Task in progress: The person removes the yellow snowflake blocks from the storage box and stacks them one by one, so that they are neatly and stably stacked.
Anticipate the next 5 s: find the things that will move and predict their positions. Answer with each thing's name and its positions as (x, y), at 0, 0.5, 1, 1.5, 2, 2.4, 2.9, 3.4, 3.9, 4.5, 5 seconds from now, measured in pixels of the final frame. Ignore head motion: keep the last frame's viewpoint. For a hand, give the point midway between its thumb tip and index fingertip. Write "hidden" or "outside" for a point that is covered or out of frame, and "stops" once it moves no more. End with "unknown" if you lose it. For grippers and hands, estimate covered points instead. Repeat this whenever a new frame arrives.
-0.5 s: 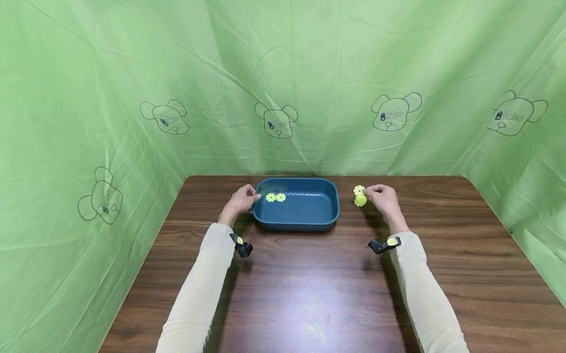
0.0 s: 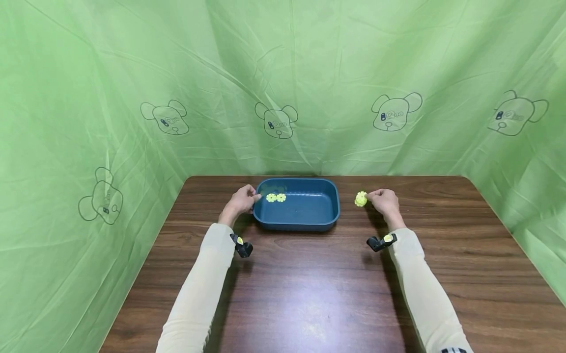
yellow snowflake block: (280, 197) (280, 197) (280, 197) (280, 197) (280, 197) (280, 197) (280, 197) (280, 197) (280, 197) (286, 208) (291, 201)
right hand: (369, 197) (369, 197) (368, 187) (347, 180) (327, 180) (311, 185) (293, 193) (284, 196) (279, 198) (289, 207) (293, 198)

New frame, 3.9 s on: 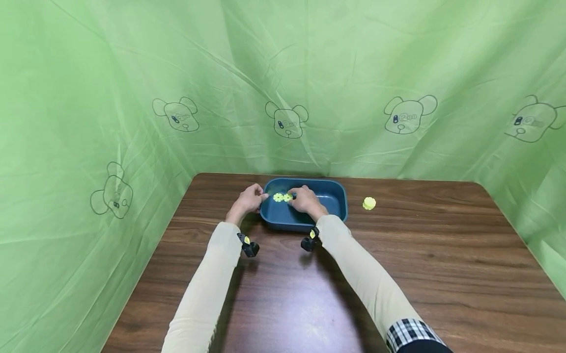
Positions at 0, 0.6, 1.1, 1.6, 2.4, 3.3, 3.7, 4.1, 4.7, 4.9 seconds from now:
yellow snowflake block: (287, 197) (293, 208) (298, 201) (312, 194) (353, 190) (372, 200) stops
right hand: (287, 198) (296, 207) (301, 199) (315, 192) (359, 188) (379, 199) (379, 199) (382, 191) (361, 178) (348, 177)

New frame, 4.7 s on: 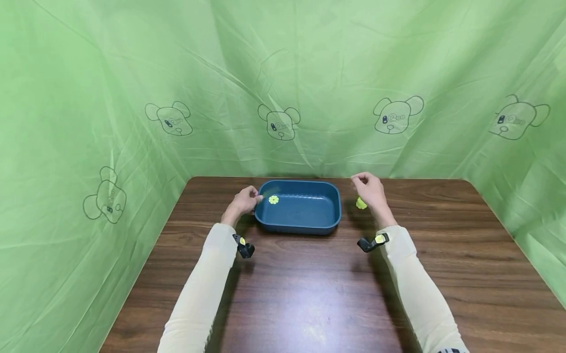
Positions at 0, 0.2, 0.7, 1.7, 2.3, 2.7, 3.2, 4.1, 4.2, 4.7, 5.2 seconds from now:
yellow snowflake block: (273, 199) (273, 199) (273, 199) (273, 199) (276, 209) (280, 212) (287, 204) (322, 191) (326, 191) (347, 192) (366, 194)
right hand: (353, 178) (340, 177) (307, 185) (273, 199) (277, 211) (283, 212) (290, 203) (326, 190) (331, 190) (353, 192) (371, 194)

